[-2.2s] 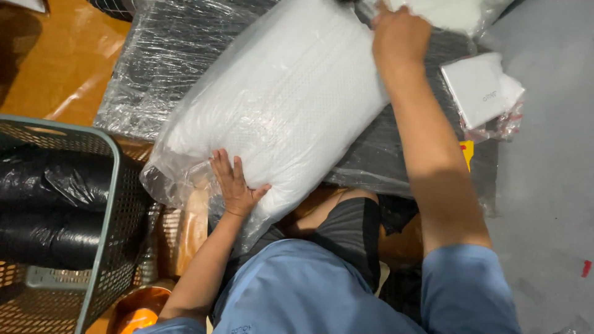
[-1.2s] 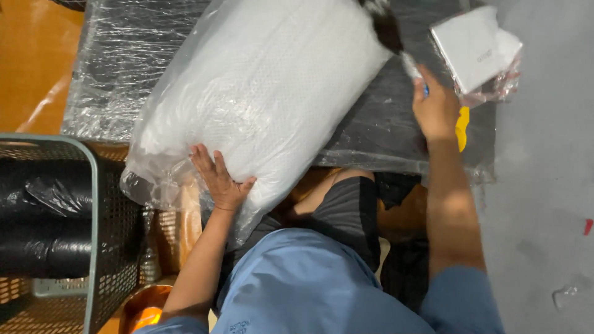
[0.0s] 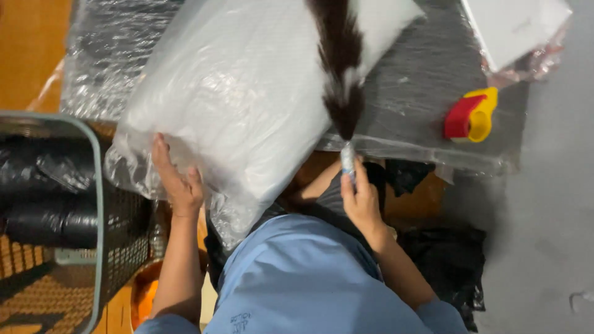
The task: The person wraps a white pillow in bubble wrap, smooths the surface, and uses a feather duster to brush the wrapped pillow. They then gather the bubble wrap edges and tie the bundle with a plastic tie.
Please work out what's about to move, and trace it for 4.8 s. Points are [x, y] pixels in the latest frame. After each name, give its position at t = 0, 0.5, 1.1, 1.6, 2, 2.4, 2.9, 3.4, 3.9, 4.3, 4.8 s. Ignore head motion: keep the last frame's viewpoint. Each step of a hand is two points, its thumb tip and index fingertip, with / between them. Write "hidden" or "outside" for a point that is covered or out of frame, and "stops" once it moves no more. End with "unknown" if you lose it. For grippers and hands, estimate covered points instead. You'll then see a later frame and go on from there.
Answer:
white pillow in clear plastic bag: [255, 88] [262, 85] [266, 81] [275, 85] [275, 83] [289, 79] [302, 61] [296, 52] [262, 62] [256, 66] [263, 56]
brown feather duster: [343, 79] [196, 172] [236, 225] [452, 80] [435, 82] stops
left hand: [192, 169]/[159, 139] [94, 158]/[82, 138] [113, 128]/[113, 111] [170, 131]/[144, 117] [179, 136]/[170, 134] [209, 158]/[196, 143] [285, 168]/[239, 147] [280, 155]/[271, 140] [210, 167]/[228, 149] [188, 180]/[170, 151] [256, 160]/[209, 134]
right hand: [346, 175]/[349, 159] [273, 221]/[264, 192] [325, 231]/[305, 215] [420, 150]/[414, 153] [391, 159]/[422, 149] [295, 206]/[299, 183] [337, 184]/[353, 159] [277, 193]/[272, 161] [268, 203]/[258, 178] [307, 262]/[290, 242] [303, 181]/[339, 141]

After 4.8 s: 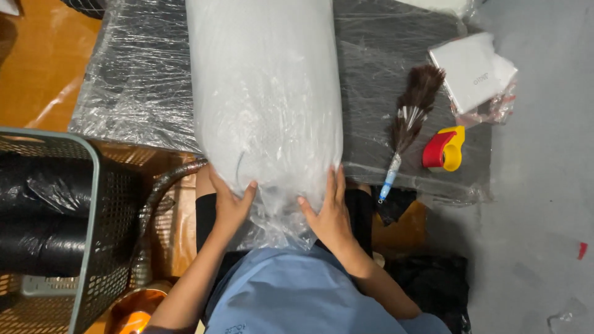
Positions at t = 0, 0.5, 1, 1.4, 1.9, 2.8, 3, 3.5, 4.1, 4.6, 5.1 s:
brown feather duster: [410, 118] [410, 118] [410, 118] [410, 117] [358, 85] [373, 73] [406, 76] [328, 82] [295, 10] [255, 10] [260, 45]
left hand: [255, 184]/[213, 158] [238, 157]/[197, 122] [277, 174]/[227, 134] [260, 176]/[194, 138] [262, 175]/[200, 141] [263, 176]/[203, 141] [263, 175]/[204, 141] [263, 174]/[204, 141] [263, 174]/[206, 146] [264, 174]/[207, 146] [251, 182]/[201, 150]
right hand: [299, 203]/[332, 167] [274, 214]/[283, 185] [304, 203]/[300, 192] [379, 176]/[407, 168] [361, 171]/[369, 156] [372, 148]/[372, 144] [379, 152]/[374, 153] [365, 166]/[369, 154] [346, 53]/[346, 30] [326, 47]/[319, 29] [314, 124]/[310, 99]

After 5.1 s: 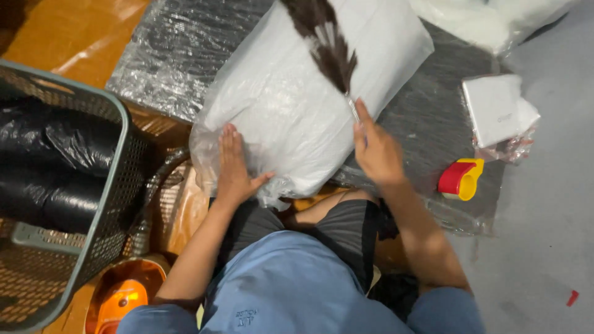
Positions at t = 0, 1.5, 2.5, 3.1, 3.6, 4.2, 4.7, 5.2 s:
white pillow in clear plastic bag: [306, 95] [313, 101] [317, 101] [316, 105] [308, 105] [324, 109] [355, 102] [350, 114]
brown feather duster: [327, 42] [287, 173] [448, 50] [278, 144] [441, 137] [452, 142] stops
left hand: [276, 173]/[237, 131] [225, 140]/[198, 118] [277, 164]/[240, 127] [250, 167]/[229, 132] [238, 136]/[203, 107] [275, 142]/[257, 122] [312, 97]/[295, 85] [308, 189]/[318, 153]
right hand: [357, 129]/[357, 104] [341, 225]/[339, 207] [452, 85]/[457, 74] [340, 179]/[332, 161] [410, 197]/[436, 187] [339, 187]/[352, 174] [427, 162]/[414, 147] [401, 189]/[408, 179]

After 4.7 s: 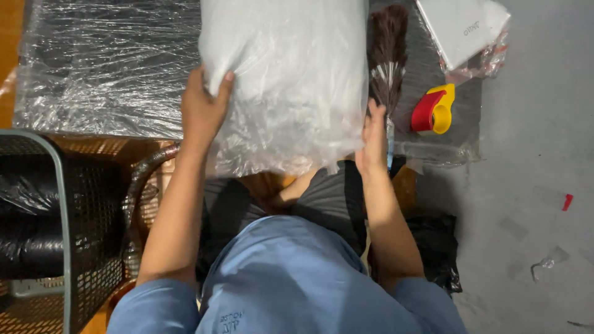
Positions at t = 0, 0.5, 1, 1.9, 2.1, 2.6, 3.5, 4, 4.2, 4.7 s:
white pillow in clear plastic bag: [283, 65] [282, 80] [294, 77] [288, 81] [285, 80] [286, 84] [275, 92] stops
left hand: [231, 74]/[212, 64] [266, 172]/[260, 134] [282, 170]/[270, 145] [335, 152]/[325, 152] [322, 166]/[315, 162] [312, 163]/[312, 157] [297, 162]/[295, 151] [297, 160]/[295, 149] [299, 157]/[297, 146] [281, 135]/[280, 125]
right hand: [383, 108]/[369, 95] [365, 144]/[369, 132] [336, 187]/[337, 182] [367, 140]/[370, 129] [349, 150]/[356, 137] [360, 166]/[363, 160] [333, 170]/[341, 170] [306, 166]/[314, 160] [294, 167]/[302, 159] [273, 191]/[275, 174]

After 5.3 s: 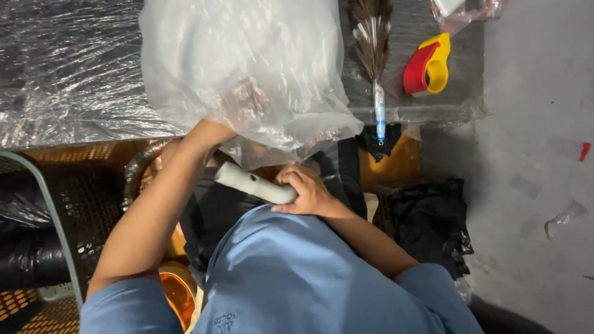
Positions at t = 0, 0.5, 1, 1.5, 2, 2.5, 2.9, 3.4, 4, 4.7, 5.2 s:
white pillow in clear plastic bag: [243, 63] [245, 61] [240, 57] [241, 53] [244, 49] [250, 49] [247, 49] [247, 52] [248, 53] [248, 51] [248, 47]
hose with white nozzle: [258, 186] [293, 153] [290, 156] [313, 146] [307, 139] [310, 134] [312, 132] [310, 133] [313, 135] [310, 138] [309, 138]
left hand: [244, 100]/[242, 91] [277, 108]/[276, 99] [271, 101]/[269, 93] [280, 103]/[278, 95] [286, 106]/[287, 97] [276, 98]/[268, 86] [288, 84]/[281, 73] [289, 107]/[281, 95] [284, 94]/[275, 78] [289, 117]/[281, 99] [299, 124]/[291, 104]
right hand: [273, 205]/[282, 180] [309, 168]/[309, 147] [290, 178]/[296, 158] [310, 157]/[316, 142] [304, 150]/[308, 136] [306, 142]/[305, 137] [310, 138]/[312, 132] [304, 136]/[310, 124] [306, 137]/[308, 130] [305, 121]/[316, 96] [304, 114]/[325, 97]

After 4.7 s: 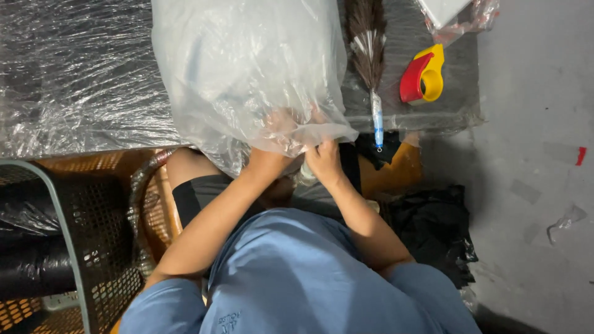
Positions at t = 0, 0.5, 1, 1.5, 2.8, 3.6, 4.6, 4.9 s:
white pillow in clear plastic bag: [250, 67] [250, 63] [251, 63] [249, 63] [246, 65] [248, 70] [246, 82] [243, 81]
left hand: [290, 129]/[282, 112] [299, 135]/[292, 116] [299, 134]/[300, 122] [298, 130]/[301, 116] [287, 127]/[285, 100] [294, 112]/[290, 97] [244, 171]/[230, 142] [221, 123]/[216, 140]
right hand: [304, 132]/[314, 108] [303, 125]/[323, 109] [305, 127]/[325, 112] [302, 125]/[322, 111] [347, 128]/[334, 146] [303, 110]/[302, 112] [283, 111]/[306, 106] [289, 116]/[305, 108]

